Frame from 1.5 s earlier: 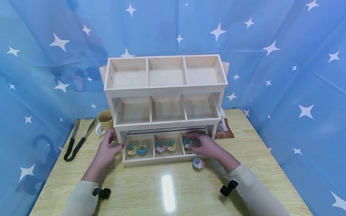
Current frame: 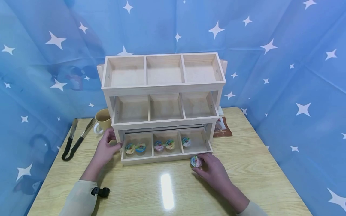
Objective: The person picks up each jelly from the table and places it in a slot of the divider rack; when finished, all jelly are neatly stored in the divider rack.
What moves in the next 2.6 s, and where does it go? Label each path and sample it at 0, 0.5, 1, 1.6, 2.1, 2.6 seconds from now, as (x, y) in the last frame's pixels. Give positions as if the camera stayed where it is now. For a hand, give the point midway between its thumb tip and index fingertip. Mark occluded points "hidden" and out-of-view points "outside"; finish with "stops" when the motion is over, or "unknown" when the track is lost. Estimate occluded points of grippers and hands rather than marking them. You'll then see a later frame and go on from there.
small pink jelly cup with blue-rimmed lid: (196, 161) (196, 166) (202, 149) (199, 141) (196, 142) (196, 142)
right hand: (199, 164) (199, 168) (205, 152) (204, 143) stops

